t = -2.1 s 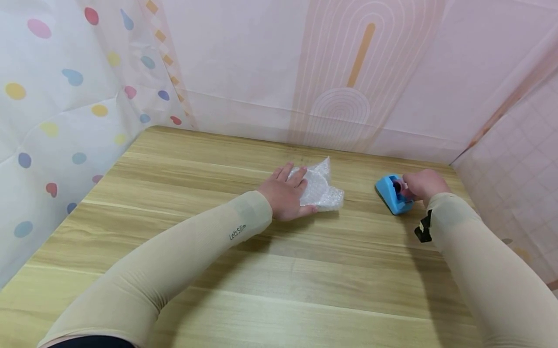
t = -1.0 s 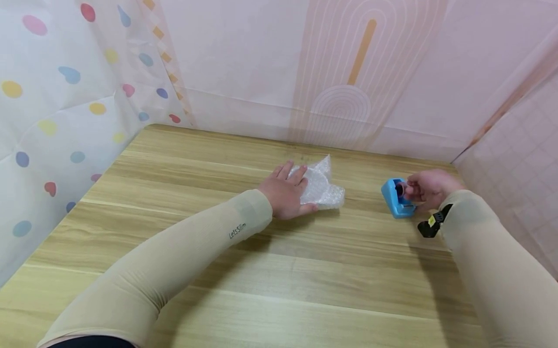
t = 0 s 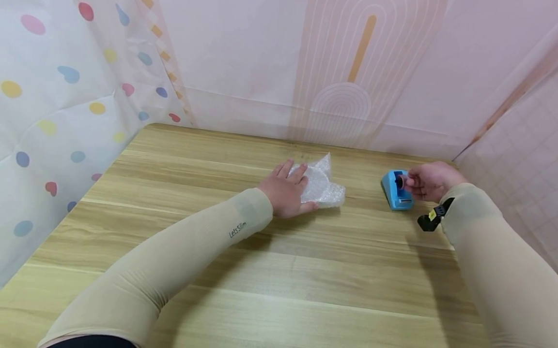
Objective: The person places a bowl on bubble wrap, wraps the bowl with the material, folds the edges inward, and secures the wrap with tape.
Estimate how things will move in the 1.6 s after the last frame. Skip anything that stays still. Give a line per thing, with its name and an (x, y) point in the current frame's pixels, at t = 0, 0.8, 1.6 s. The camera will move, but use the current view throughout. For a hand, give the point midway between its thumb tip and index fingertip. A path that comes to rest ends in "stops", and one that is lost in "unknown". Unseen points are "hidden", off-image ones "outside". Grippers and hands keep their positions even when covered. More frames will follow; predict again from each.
blue tape dispenser: (398, 189) (397, 185) (396, 178)
right hand: (391, 175) (396, 166) (397, 158)

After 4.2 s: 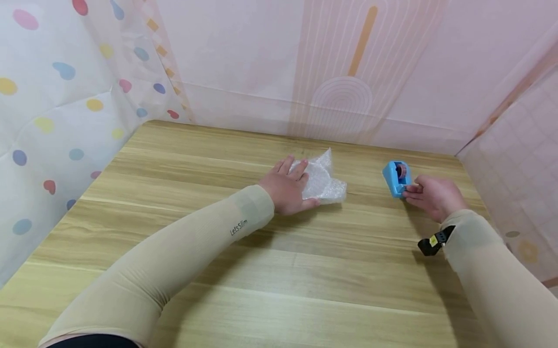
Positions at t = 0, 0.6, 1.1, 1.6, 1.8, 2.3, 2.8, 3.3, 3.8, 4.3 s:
right hand: (398, 182) (400, 188) (404, 192) (398, 204) (400, 206) (412, 196) (418, 174) (401, 192) (398, 198) (399, 196)

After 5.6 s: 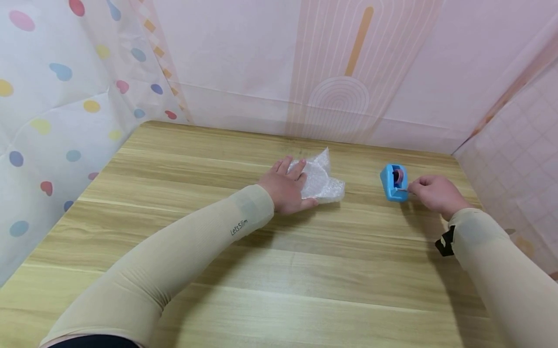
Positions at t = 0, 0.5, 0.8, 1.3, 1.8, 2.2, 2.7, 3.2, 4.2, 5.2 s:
right hand: (394, 188) (389, 195) (389, 190) (386, 191) (386, 194) (387, 189) (381, 194) (376, 201) stops

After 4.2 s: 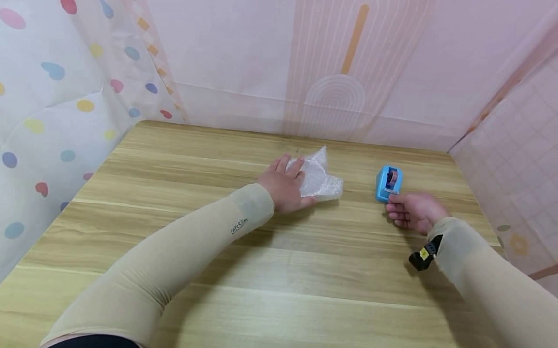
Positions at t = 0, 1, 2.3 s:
strip of clear tape: (390, 194) (389, 194) (370, 195)
right hand: (371, 199) (370, 200) (355, 199)

